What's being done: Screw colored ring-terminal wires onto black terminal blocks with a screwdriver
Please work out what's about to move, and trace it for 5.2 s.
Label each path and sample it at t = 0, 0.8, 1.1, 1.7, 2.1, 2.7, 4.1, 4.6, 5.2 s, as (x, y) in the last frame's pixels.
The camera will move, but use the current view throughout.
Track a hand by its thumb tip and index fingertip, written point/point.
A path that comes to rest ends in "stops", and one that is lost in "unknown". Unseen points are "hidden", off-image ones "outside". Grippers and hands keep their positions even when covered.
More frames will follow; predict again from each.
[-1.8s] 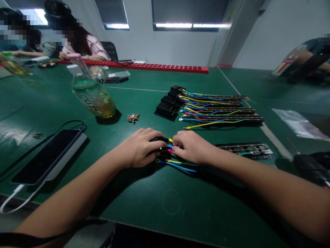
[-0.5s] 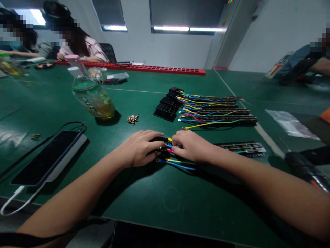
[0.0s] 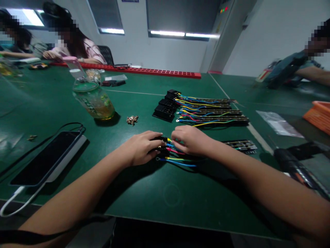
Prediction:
black and orange cordless screwdriver: (299, 174) (299, 174) (324, 198) (319, 196) (326, 199) outside outside outside outside
right hand: (173, 142)/(175, 143) (242, 181)/(251, 173) (246, 185)/(267, 175) (247, 188)/(267, 177) (251, 196)/(270, 181) (289, 210)/(317, 198) (297, 187)/(300, 165) unknown

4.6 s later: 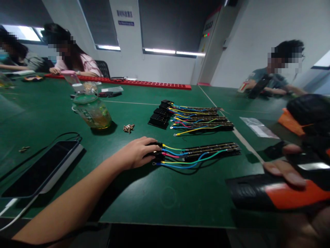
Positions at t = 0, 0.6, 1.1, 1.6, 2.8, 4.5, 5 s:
black and orange cordless screwdriver: (289, 157) (280, 138) (223, 138) (213, 137) (193, 132) (192, 127) (190, 127)
left hand: (153, 155)/(160, 150) (154, 156)/(160, 151) (154, 155)/(161, 151) (154, 155)/(160, 150) (154, 156)/(157, 146) stops

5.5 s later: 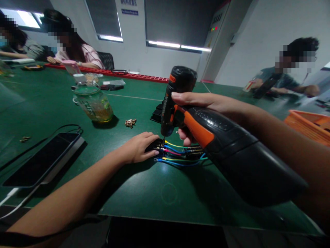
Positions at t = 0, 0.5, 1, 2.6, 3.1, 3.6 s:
black and orange cordless screwdriver: (199, 124) (200, 124) (198, 123) (257, 135) (237, 135) (231, 137)
right hand: (167, 103)/(156, 108) (169, 103)/(157, 100) (168, 97)/(161, 99) (249, 128)/(235, 117) (235, 129)/(232, 127) (237, 129)/(226, 128)

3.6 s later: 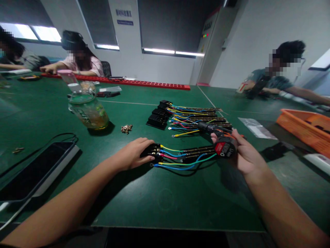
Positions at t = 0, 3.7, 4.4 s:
black and orange cordless screwdriver: (224, 139) (224, 146) (224, 146)
right hand: (229, 130)/(219, 130) (216, 111)/(216, 125) (159, 165)/(154, 163)

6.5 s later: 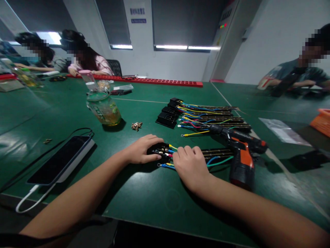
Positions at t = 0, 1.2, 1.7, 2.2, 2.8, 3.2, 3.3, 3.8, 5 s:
left hand: (161, 158)/(165, 144) (138, 134)/(138, 127) (136, 135)/(139, 130) (137, 132)/(138, 132) (138, 131)/(137, 132) (138, 131)/(136, 132) (138, 131)/(136, 132) (136, 128)/(136, 129) (137, 130)/(137, 126)

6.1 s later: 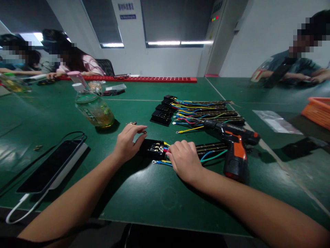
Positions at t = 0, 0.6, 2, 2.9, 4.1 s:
small brass screw: (145, 132) (153, 140) (161, 146) stops
left hand: (145, 133)/(146, 128) (152, 140)/(153, 138) (160, 147)/(161, 147) (161, 148)/(162, 150) (155, 153)/(159, 146)

